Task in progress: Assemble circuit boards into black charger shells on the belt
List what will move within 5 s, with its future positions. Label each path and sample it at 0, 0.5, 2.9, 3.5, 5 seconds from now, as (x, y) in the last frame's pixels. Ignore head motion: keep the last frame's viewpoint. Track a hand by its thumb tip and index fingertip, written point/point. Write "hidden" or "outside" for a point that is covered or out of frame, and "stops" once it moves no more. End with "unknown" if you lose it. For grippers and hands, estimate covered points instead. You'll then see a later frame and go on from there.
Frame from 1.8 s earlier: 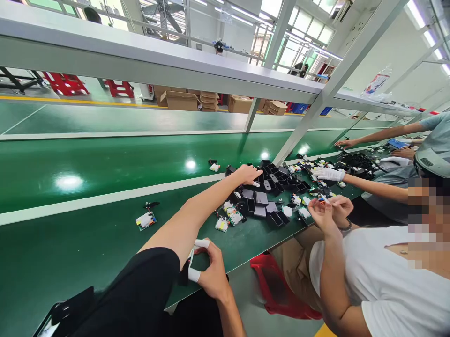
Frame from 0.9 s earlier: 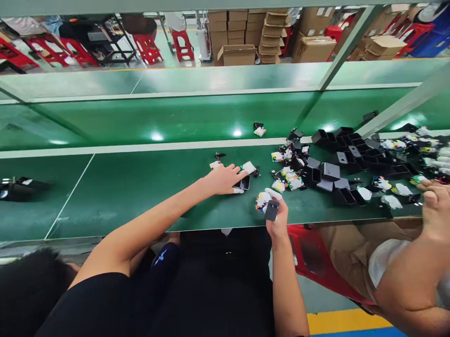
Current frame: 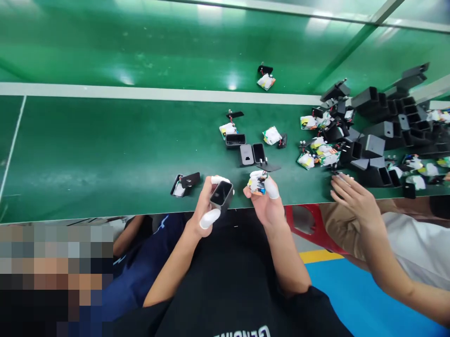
black charger shell: (221, 195) (206, 189) (212, 245) (219, 245) (244, 195)
circuit board with plug cover: (258, 182) (238, 184) (250, 274) (240, 263) (254, 193)
left hand: (226, 209)/(226, 184) (203, 196)/(219, 183) (225, 267)/(203, 216) (234, 265)/(220, 220) (169, 124)/(156, 109)
right hand: (266, 178)/(253, 177) (238, 190)/(238, 169) (240, 313)/(252, 234) (236, 288)/(255, 254) (241, 209)/(259, 182)

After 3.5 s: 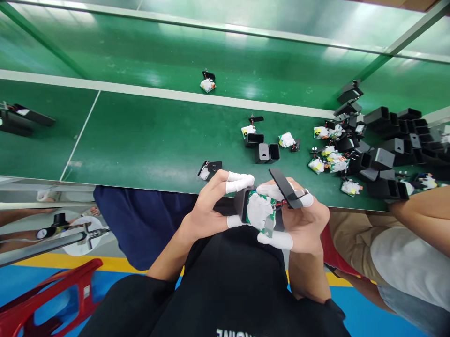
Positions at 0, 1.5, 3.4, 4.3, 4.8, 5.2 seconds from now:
black charger shell: (244, 204) (259, 183) (246, 213) stops
circuit board with plug cover: (262, 213) (269, 181) (268, 215) (263, 219) (259, 216) (256, 214)
left hand: (252, 226)/(249, 181) (209, 118)/(200, 106) (248, 229)/(244, 195) (254, 234)/(249, 196) stops
right hand: (256, 234)/(275, 202) (256, 194)/(274, 173) (270, 242)/(280, 197) (258, 252)/(281, 205) unknown

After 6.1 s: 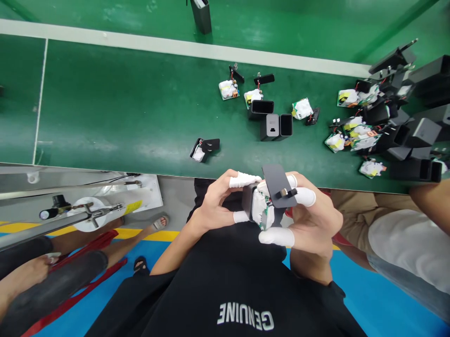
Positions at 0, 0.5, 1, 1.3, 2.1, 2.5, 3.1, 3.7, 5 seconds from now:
black charger shell: (250, 200) (250, 202) (243, 189) (243, 191) (252, 170) (255, 172) (259, 218) (260, 219) (262, 180)
circuit board with plug cover: (262, 207) (258, 206) (250, 186) (253, 182) hidden hidden (251, 190) (251, 192) hidden
left hand: (256, 222)/(250, 181) (257, 225)/(252, 182) (258, 219)/(244, 174) (255, 228)/(243, 177) (242, 179)/(238, 160) (248, 184)/(238, 164) (247, 246)/(240, 198) (248, 239)/(248, 202) (255, 189)/(245, 167)
right hand: (252, 234)/(271, 202) (247, 220)/(266, 185) (252, 208)/(250, 203) (247, 212)/(260, 191) (261, 174)/(259, 166) (264, 176)/(261, 165) (255, 236)/(271, 195) (258, 244)/(269, 203) (272, 181)/(279, 168)

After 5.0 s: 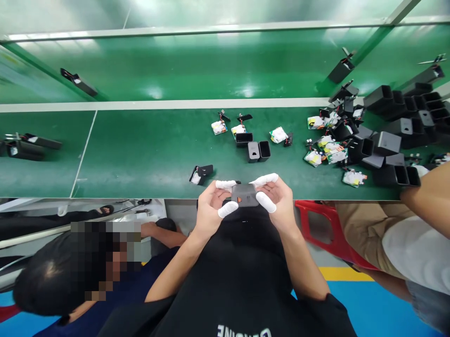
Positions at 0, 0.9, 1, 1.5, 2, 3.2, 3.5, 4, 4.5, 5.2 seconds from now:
black charger shell: (245, 195) (241, 196) (241, 195) (241, 182) (235, 179) (240, 184) (236, 185) (240, 184) (242, 184) (270, 178)
left hand: (239, 202)/(232, 185) (235, 183)/(229, 185) (233, 181)/(229, 186) (240, 196)/(231, 178) (243, 186)/(237, 173) (241, 187)/(237, 185) (245, 188)/(240, 183) (243, 188)/(240, 183) (244, 187)/(241, 184) (246, 186)/(241, 178)
right hand: (251, 194)/(258, 184) (240, 208)/(248, 192) (241, 206)/(249, 191) (241, 205)/(254, 189) (243, 185)/(236, 174) (249, 179)/(238, 183) (248, 188)/(232, 180) (250, 187)/(235, 179) (251, 185)/(238, 178) (268, 183)/(266, 178)

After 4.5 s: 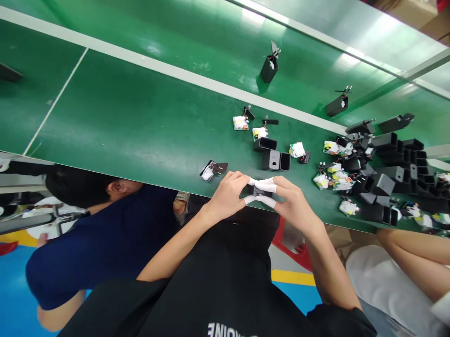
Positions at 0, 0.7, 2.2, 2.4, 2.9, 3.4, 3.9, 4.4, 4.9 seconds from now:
black charger shell: (253, 191) (280, 191) (290, 192) (292, 191) (303, 182) (313, 192) (308, 194) (273, 185) (219, 200)
left hand: (252, 194)/(251, 190) (257, 194)/(253, 185) (240, 123)/(231, 122) (213, 60)/(201, 50) (205, 66)/(198, 67) (219, 96)/(213, 96) (220, 98)/(215, 98) (272, 192)/(277, 169) (225, 216)/(222, 193)
right hand: (264, 195)/(254, 186) (278, 195)/(278, 191) (287, 193)/(295, 187) (286, 193)/(294, 187) (315, 186)/(310, 182) (336, 190)/(324, 185) (306, 196)/(320, 196) (282, 192)/(293, 182) (231, 197)/(229, 192)

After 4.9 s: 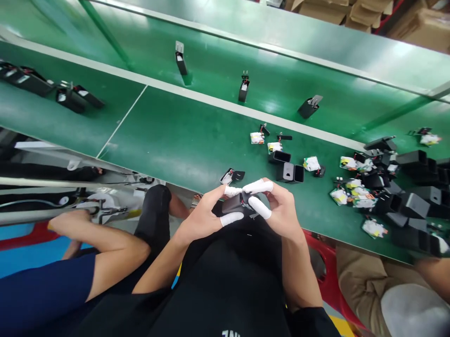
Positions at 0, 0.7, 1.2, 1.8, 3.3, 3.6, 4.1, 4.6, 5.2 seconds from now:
black charger shell: (236, 203) (163, 124) (116, 105) stops
circuit board with plug cover: hidden (156, 121) (106, 98) stops
black shell with board inside: (231, 177) (231, 177) (231, 177) (229, 182) (253, 210) (255, 212) (251, 212) (254, 211) (256, 212)
left hand: (241, 217)/(239, 196) (166, 127)/(149, 127) (140, 122)/(118, 119) (228, 184)/(228, 177) (241, 209)/(250, 214) (247, 210)/(252, 214) (250, 213)/(248, 215) (259, 218)/(252, 213) (262, 223)/(262, 210)
right hand: (248, 198)/(247, 194) (271, 185)/(283, 172) (258, 187)/(261, 177) (233, 189)/(235, 176) (280, 216)/(271, 233) (282, 217)/(271, 231) (280, 219)/(268, 228) (275, 214)/(267, 219) (273, 216)/(269, 219)

